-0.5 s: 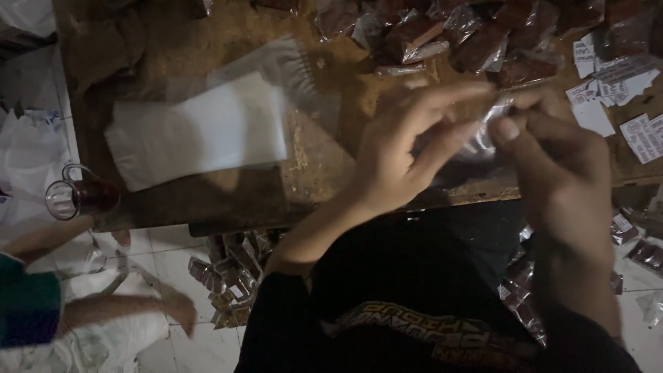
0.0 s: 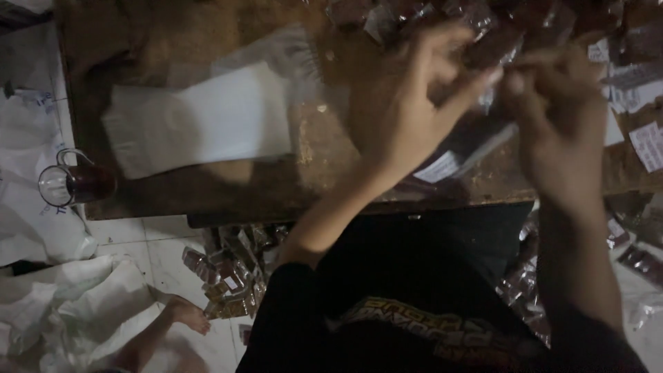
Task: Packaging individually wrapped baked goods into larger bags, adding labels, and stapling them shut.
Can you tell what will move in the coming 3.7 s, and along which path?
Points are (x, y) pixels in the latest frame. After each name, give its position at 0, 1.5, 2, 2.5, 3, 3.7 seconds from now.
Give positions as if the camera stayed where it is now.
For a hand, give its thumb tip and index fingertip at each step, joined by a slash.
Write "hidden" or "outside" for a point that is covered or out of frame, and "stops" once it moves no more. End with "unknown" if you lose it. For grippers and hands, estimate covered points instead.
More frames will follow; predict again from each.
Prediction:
clear plastic bag of brown cakes: (466, 140) (489, 145) (500, 112) (496, 84) (516, 169) (265, 284)
metal stapler: hidden (634, 62) (647, 55) (646, 55) (617, 120) (602, 107)
left hand: (492, 83)/(466, 35) (516, 84)/(515, 77) (520, 98)/(519, 77) (512, 143)/(483, 76) (517, 199)/(500, 219) (321, 255)/(330, 238)
right hand: (511, 75)/(504, 110) outside outside/(607, 60) outside/(662, 34) outside/(649, 135) (586, 108)/(616, 111)

